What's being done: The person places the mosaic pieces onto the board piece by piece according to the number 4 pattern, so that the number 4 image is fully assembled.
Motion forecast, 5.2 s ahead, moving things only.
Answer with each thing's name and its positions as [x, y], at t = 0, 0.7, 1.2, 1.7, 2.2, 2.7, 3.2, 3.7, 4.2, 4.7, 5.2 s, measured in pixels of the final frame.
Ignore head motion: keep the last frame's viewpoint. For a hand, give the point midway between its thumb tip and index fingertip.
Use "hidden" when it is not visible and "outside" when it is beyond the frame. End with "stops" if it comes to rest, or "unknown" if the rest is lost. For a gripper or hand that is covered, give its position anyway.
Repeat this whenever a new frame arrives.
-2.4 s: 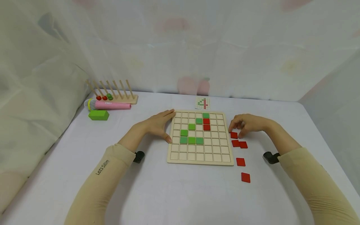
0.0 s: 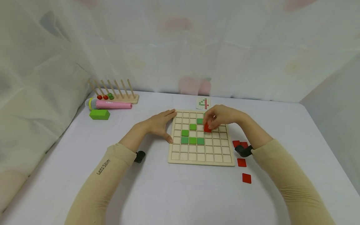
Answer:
right hand: [204, 127] [205, 131] [206, 133] [206, 132] [216, 127] [230, 130] [235, 137] [234, 141] [233, 143] [233, 143] [233, 139]

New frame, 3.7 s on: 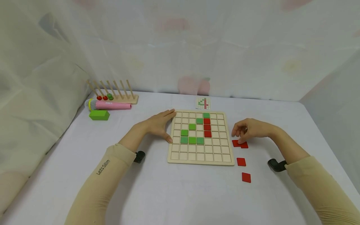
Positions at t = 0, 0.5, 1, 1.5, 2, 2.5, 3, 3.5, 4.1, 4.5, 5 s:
red square mosaic tile: [236, 143] [236, 143] [236, 143] [235, 139] [226, 129] [216, 131] [211, 135] [209, 138] [209, 141] stops
right hand: [233, 140] [233, 143] [232, 143] [233, 138] [222, 129] [213, 129] [207, 133] [205, 136] [205, 139] stops

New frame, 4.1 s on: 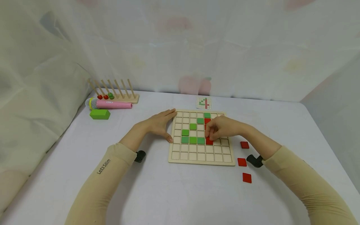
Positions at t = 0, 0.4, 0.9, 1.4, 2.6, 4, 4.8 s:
red square mosaic tile: [245, 145] [245, 145] [245, 145] [245, 145] [245, 145] [245, 145] [237, 132]
right hand: [206, 139] [206, 139] [206, 139] [213, 136] [242, 140] [242, 146] [234, 133]

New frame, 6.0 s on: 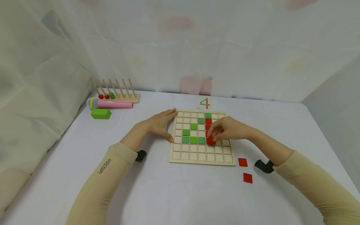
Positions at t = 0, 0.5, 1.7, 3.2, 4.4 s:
red square mosaic tile: [212, 141] [211, 146] [210, 149] stops
right hand: [208, 139] [207, 143] [207, 147] [240, 161] [240, 161]

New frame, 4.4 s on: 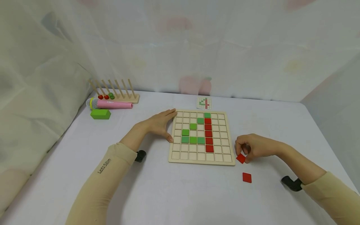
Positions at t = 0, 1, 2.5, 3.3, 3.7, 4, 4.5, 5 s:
red square mosaic tile: [241, 159] [234, 148] [211, 155] stops
right hand: [239, 160] [231, 148] [206, 153] [206, 156] [208, 153] [215, 153] [227, 158] [240, 167]

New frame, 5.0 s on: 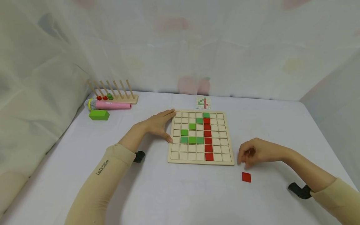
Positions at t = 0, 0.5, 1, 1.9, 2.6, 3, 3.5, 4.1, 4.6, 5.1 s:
red square mosaic tile: [246, 177] [246, 177] [246, 177] [246, 176] [234, 149] [221, 140] [216, 138] [216, 141] [216, 141] hidden
right hand: [240, 167] [242, 176] [243, 177] [243, 177] [231, 151] [217, 140] [212, 137] [213, 139] [213, 141] unknown

